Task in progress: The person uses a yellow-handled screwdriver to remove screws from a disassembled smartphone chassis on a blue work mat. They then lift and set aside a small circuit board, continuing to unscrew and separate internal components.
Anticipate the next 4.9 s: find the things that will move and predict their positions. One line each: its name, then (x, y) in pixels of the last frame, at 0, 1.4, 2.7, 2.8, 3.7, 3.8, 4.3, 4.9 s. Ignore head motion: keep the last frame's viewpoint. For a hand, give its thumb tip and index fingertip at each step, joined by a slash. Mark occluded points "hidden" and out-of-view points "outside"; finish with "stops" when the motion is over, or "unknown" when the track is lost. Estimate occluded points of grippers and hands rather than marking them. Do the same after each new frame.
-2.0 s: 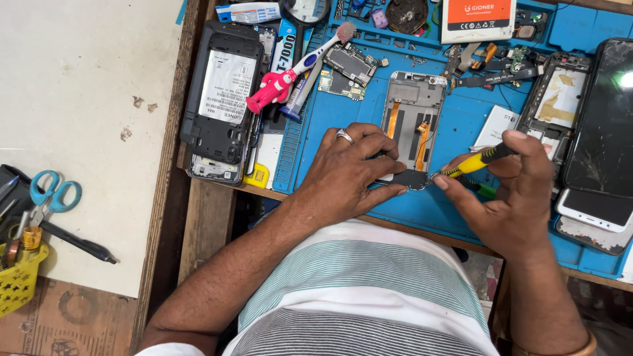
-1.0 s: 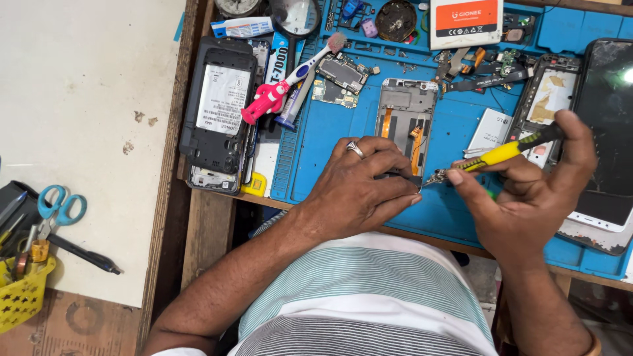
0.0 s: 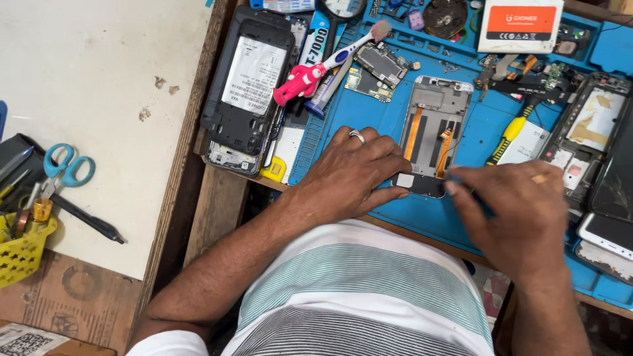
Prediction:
phone chassis with orange flex cables: (433, 136) (428, 138) (432, 133) (432, 134) (433, 143) (441, 146) (442, 146) (408, 148)
small black speaker module: (421, 184) (421, 184) (421, 184) (421, 184) (417, 193) (417, 192) (417, 192) (402, 184)
left hand: (402, 200)/(404, 173) (400, 201)/(399, 176) (406, 200)/(407, 171) (403, 202)/(405, 171) (400, 208)/(417, 139) (396, 204)/(410, 137) (398, 156)/(393, 112) (382, 115)/(441, 148)
right hand: (450, 184)/(458, 171) (436, 169)/(442, 164) (424, 202)/(427, 174) (420, 198)/(426, 172) (435, 187)/(433, 176) (437, 190)/(435, 180) (422, 208)/(434, 187) (446, 185)/(442, 171)

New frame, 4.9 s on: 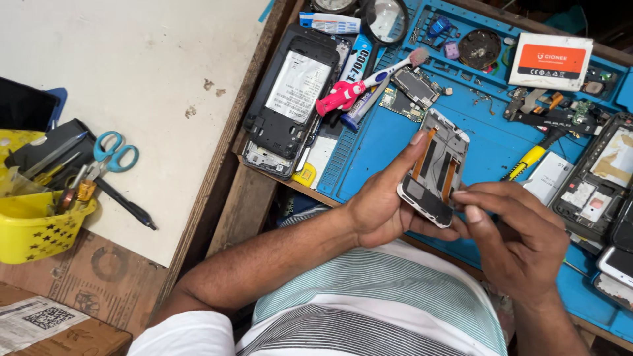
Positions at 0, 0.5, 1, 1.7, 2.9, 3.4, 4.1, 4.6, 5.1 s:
phone chassis with orange flex cables: (434, 168) (436, 165) (462, 143) (421, 185) (444, 267) (387, 144) (386, 106) (388, 109) (399, 109)
small black speaker module: (426, 201) (432, 195) (425, 203) hidden hidden (423, 216) (460, 191) (459, 191) (457, 206)
left hand: (412, 134)/(465, 171) (409, 125)/(467, 159) (432, 168)/(461, 135) (429, 266)/(457, 167) (444, 288)/(468, 221) (365, 156)/(416, 118) (338, 92)/(423, 90) (339, 94)/(428, 90) (344, 91)/(437, 98)
right hand: (470, 206)/(466, 193) (484, 204)/(482, 198) (479, 203)/(489, 194) (449, 208)/(464, 199) (433, 213)/(434, 191) (435, 214)/(428, 171) (471, 197)/(476, 165) (471, 198)/(478, 162) (467, 205)/(467, 179)

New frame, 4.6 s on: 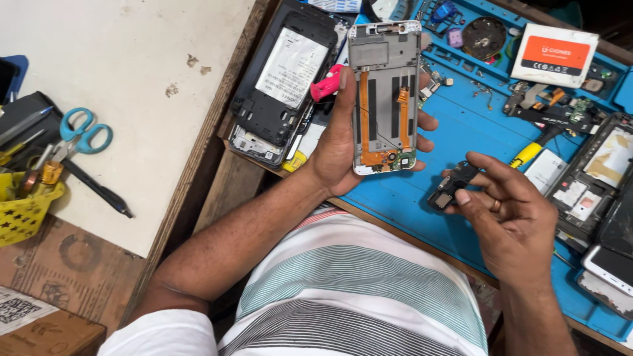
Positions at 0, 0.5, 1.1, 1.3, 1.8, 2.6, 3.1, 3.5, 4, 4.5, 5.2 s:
phone chassis with orange flex cables: (385, 98) (396, 99) (406, 107) (417, 121) (423, 136) (418, 146) (421, 151) (417, 136) (431, 146) (430, 146) (422, 135)
small black speaker module: (452, 186) (448, 202) (428, 204) (427, 207) (431, 210) stops
left hand: (335, 78)/(426, 80) (340, 75)/(435, 88) (347, 88)/(435, 89) (373, 112)/(445, 105) (381, 128)/(455, 136) (393, 136)/(441, 165) (402, 125)/(439, 141) (389, 98)/(453, 121) (408, 130)/(444, 138) (407, 121)/(443, 125) (409, 112)/(447, 154)
right hand: (463, 193)/(471, 158) (457, 200)/(459, 174) (439, 196)/(449, 176) (429, 208)/(445, 185) (417, 211)/(426, 190) (417, 203)/(422, 193) (422, 194)/(431, 194) (420, 199)/(426, 190) (431, 189)/(439, 189) (428, 192)/(431, 187) (411, 210)/(427, 187)

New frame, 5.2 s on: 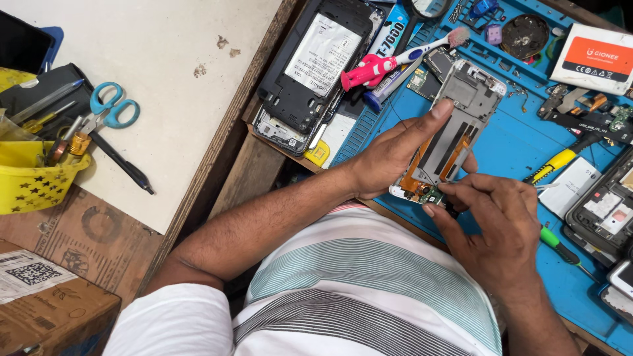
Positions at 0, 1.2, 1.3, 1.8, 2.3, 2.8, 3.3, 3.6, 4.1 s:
phone chassis with orange flex cables: (448, 133) (456, 134) (454, 138) (455, 141) (459, 140) (458, 138) (434, 137) (435, 138) (467, 159)
small black speaker module: (453, 210) (453, 210) (453, 210) (453, 210) (453, 210) (480, 207) (487, 219) stops
left hand: (437, 109)/(471, 155) (440, 105)/(486, 132) (457, 122)/(485, 140) (423, 169)/(432, 123) (421, 202)/(437, 168) (422, 204)/(428, 180) (424, 213)/(430, 185) (415, 208)/(423, 181) (423, 224)/(425, 212)
right hand: (429, 209)/(447, 187) (434, 215)/(451, 189) (441, 215)/(455, 192) (475, 218)/(491, 199) (452, 253)/(455, 227) (475, 249)/(489, 236) (531, 235)/(543, 222) (563, 203)/(580, 194) (550, 207)/(561, 206)

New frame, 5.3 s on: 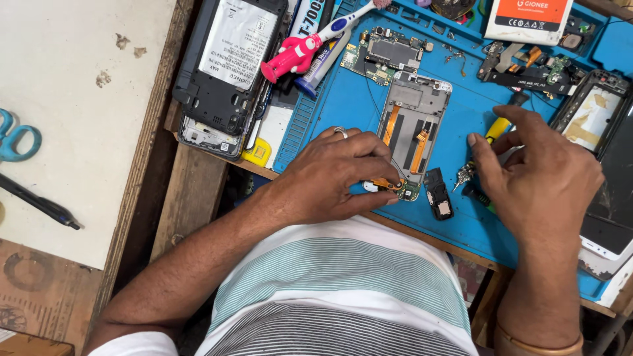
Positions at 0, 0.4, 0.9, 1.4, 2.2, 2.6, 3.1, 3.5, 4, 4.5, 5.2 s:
yellow-handled screwdriver: (497, 129) (543, 120) (566, 147) (539, 155) (631, 147) (495, 163) (545, 150) (593, 146) (479, 162) (485, 162) (461, 191)
phone chassis with orange flex cables: (408, 134) (413, 121) (413, 121) (413, 121) (413, 121) (413, 121) (413, 121) (414, 133) (420, 127) stops
small thin metal blade: hidden (482, 157) (483, 139) (462, 146) (458, 132) (456, 125) stops
left hand: (389, 205)/(389, 186) (450, 202)/(453, 163) (455, 182)/(447, 176) (450, 180)/(445, 176) (496, 130)/(482, 130) (428, 146)/(431, 133) (436, 175)/(447, 156) (405, 174)/(409, 155) (394, 201)/(397, 177) (397, 197)/(399, 173) (395, 199)/(398, 172)
right hand: (475, 137)/(500, 113) (533, 135)/(587, 92) (531, 158)/(559, 136) (505, 163)/(523, 149) (600, 164)/outside (481, 177)/(557, 135) (531, 163)/(588, 120) (572, 164)/(580, 161) (469, 175)/(535, 138) (473, 173)/(536, 141) (435, 190)/(506, 186)

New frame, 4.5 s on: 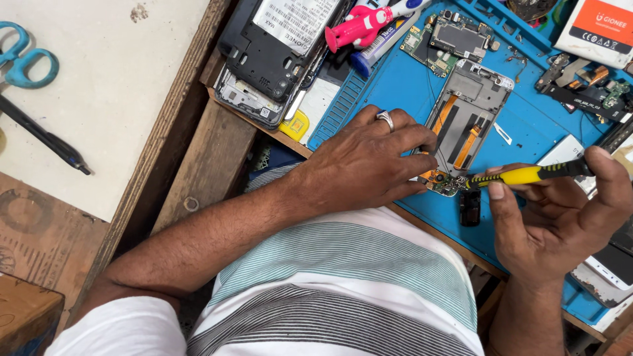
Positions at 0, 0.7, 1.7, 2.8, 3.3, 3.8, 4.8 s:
yellow-handled screwdriver: (520, 176) (496, 201) (490, 187) (475, 191) (481, 184) (483, 177) (454, 177)
phone chassis with orange flex cables: (465, 127) (464, 128) (453, 129) (446, 131) (445, 131) (446, 131) (439, 128)
left hand: (421, 196)/(428, 173) (419, 198)/(426, 171) (412, 194)/(418, 169) (404, 196)/(412, 167) (403, 197)/(411, 167) (404, 197)/(410, 167) (394, 191)/(403, 165)
right hand: (502, 185)/(583, 164) (462, 195)/(551, 203) (457, 201)/(534, 177) (444, 202)/(511, 178) (449, 202)/(520, 173) (438, 194)/(526, 156) (431, 186)/(487, 166)

